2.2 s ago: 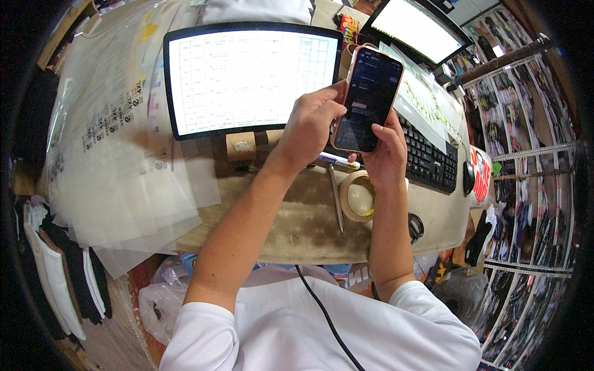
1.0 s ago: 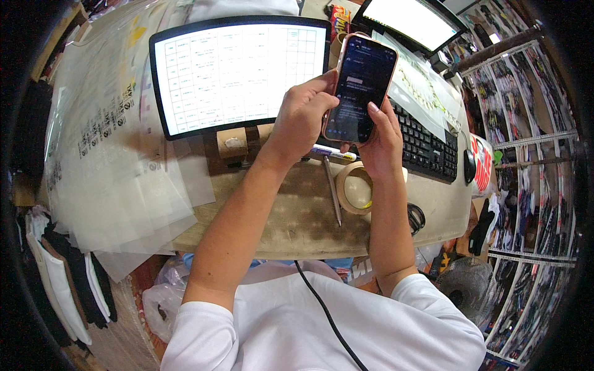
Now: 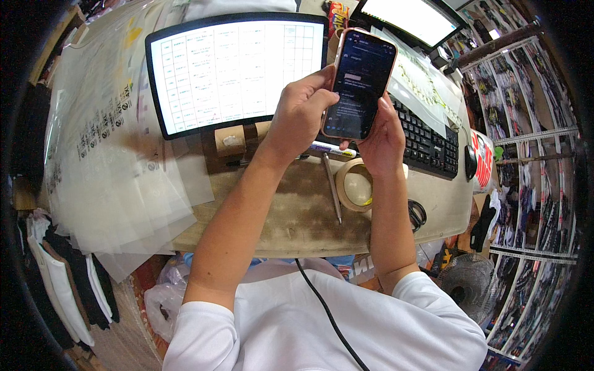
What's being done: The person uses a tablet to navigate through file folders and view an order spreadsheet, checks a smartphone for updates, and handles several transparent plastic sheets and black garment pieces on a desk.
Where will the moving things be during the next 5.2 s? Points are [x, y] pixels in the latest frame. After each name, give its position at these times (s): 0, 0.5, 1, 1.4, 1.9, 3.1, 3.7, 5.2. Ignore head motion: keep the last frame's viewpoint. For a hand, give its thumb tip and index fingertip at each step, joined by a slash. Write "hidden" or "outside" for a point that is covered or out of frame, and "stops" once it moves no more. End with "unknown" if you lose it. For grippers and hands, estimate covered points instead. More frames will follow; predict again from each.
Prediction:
left hand: [334, 92]/[353, 79] [333, 93]/[351, 79] [334, 92]/[351, 77] [333, 93]/[350, 81] [334, 93]/[351, 79] [345, 89]/[346, 85] stops

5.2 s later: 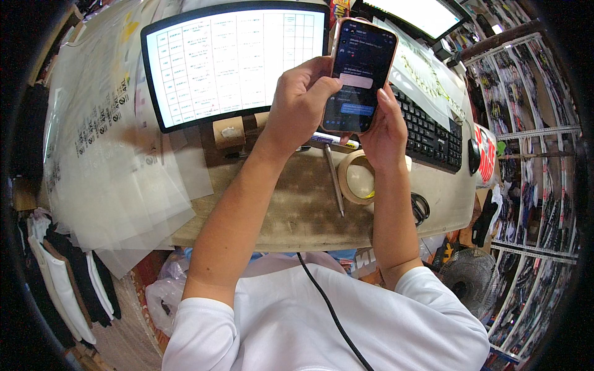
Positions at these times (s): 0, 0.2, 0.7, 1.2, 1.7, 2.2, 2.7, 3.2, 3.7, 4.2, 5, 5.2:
smartphone in pink case: [360, 75] [360, 75] [360, 75] [360, 74] [353, 75] [377, 76] [374, 22] [379, 25] [375, 27] [369, 31] stops
left hand: [338, 78]/[348, 73] [335, 82]/[349, 75] [352, 87]/[349, 74] [330, 88]/[328, 26] [328, 87]/[333, 27] [353, 116]/[356, 37] [138, 55]/[131, 31] [199, 55]/[174, 53] [212, 61]/[184, 53] [173, 70]/[168, 58] [182, 83]/[164, 60] [182, 86]/[161, 60]
right hand: [384, 90]/[359, 71] [384, 89]/[360, 71] [384, 92]/[360, 70] [381, 91]/[359, 69] [379, 93]/[357, 70] [346, 108]/[388, 66] [366, 36]/[385, 35] [372, 38]/[390, 19] [302, 79]/[300, 52] [300, 90]/[305, 85] [301, 100]/[300, 83] [303, 104]/[300, 77]

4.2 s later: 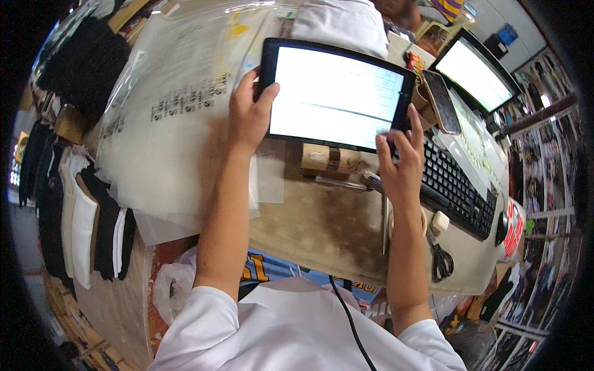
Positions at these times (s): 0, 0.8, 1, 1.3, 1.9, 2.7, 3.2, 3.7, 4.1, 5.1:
left hand: [277, 85]/[271, 72] [283, 100]/[268, 73] [283, 102]/[267, 72] [283, 106]/[263, 73] [281, 101]/[271, 73] [284, 101]/[272, 75] [283, 102]/[269, 76] [284, 102]/[271, 75] [284, 102]/[272, 76] [274, 96]/[241, 65]
right hand: [378, 140]/[382, 136] [376, 148]/[377, 134] [377, 152]/[380, 129] [376, 153]/[380, 127] [375, 152]/[377, 129] [378, 153]/[388, 120] [375, 155]/[378, 129] [375, 153]/[378, 128] [376, 156]/[376, 131] [386, 150]/[386, 122]

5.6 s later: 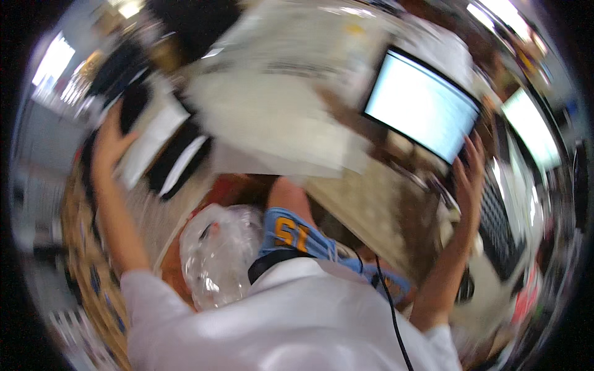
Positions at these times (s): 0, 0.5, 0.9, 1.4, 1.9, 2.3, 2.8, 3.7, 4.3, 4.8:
folded black garment with white label: [133, 107] [225, 132] [322, 165] [328, 165] [321, 167] [326, 171] stops
right hand: [454, 155]/[462, 134] [458, 213]/[462, 197] [437, 170]/[445, 145] [447, 163]/[449, 147] [451, 171]/[454, 151] [454, 172]/[459, 148] [456, 173]/[462, 149] [451, 175]/[455, 153] [429, 180]/[430, 175] [439, 198]/[447, 197]

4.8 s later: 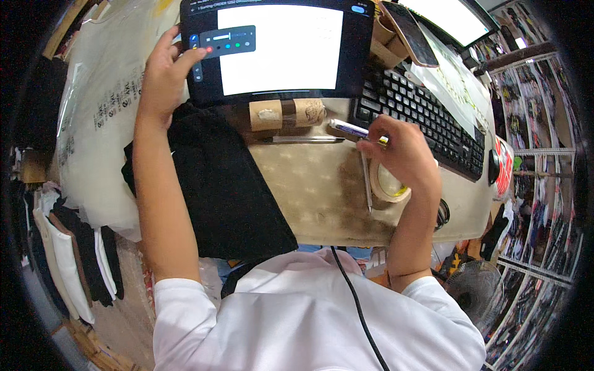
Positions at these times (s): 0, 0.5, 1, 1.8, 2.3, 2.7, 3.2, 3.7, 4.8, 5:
silver stylus: [366, 180] [369, 168] [407, 115] [313, 194] stops
roll of masking tape: [390, 180] [390, 180] [390, 180] [391, 174] [391, 183] [394, 198] [382, 204] [377, 204] [408, 186] [408, 184]
black-handled scissors: [442, 213] [442, 213] [442, 213] [442, 213] [442, 213] [442, 213] [442, 213] [423, 205] [369, 257] [383, 255]
left hand: [205, 49]/[190, 28] [199, 56]/[195, 30] [203, 52]/[200, 31] [189, 31]/[183, 21] [293, 164]/[290, 127] [358, 208]/[358, 195] [348, 216]/[347, 213] [355, 222]/[350, 220] [370, 194]/[373, 193] [383, 201]/[380, 197]
right hand: [364, 145]/[374, 139] [365, 145]/[367, 133] [409, 112]/[401, 74] [403, 192]/[399, 168] [394, 204]/[401, 194] [372, 217]/[384, 212] [378, 220]/[389, 206] [429, 232]/[436, 220] [353, 297]/[370, 241] [365, 288]/[393, 241]

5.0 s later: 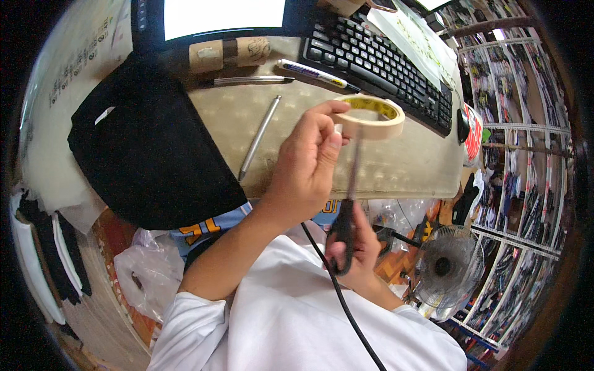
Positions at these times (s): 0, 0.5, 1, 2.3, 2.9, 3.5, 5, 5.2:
folded black garment with white label: [150, 147] [150, 147] [161, 147] [242, 162] [228, 168] [233, 169] hidden hidden
roll of masking tape: [368, 116] [358, 140] stops
black-handled scissors: [348, 206] [386, 158] [392, 165] stops
clear ballpoint pen with black tip: [249, 81] [249, 81] [241, 82] [355, 57] [280, 86] [282, 96] [287, 101] [293, 98]
left hand: [339, 135]/[335, 134] [173, 115]/[173, 115] [107, 108]/[102, 104] [219, 110]/[215, 98] [230, 118]/[226, 95] [223, 123]/[227, 98] unknown
right hand: [332, 246]/[358, 191] [402, 183]/[403, 161] [278, 93]/[269, 76] [352, 85]/[347, 48] [320, 88]/[280, 74] [263, 79]/[257, 60] [247, 78]/[239, 77] [257, 73]/[249, 71]

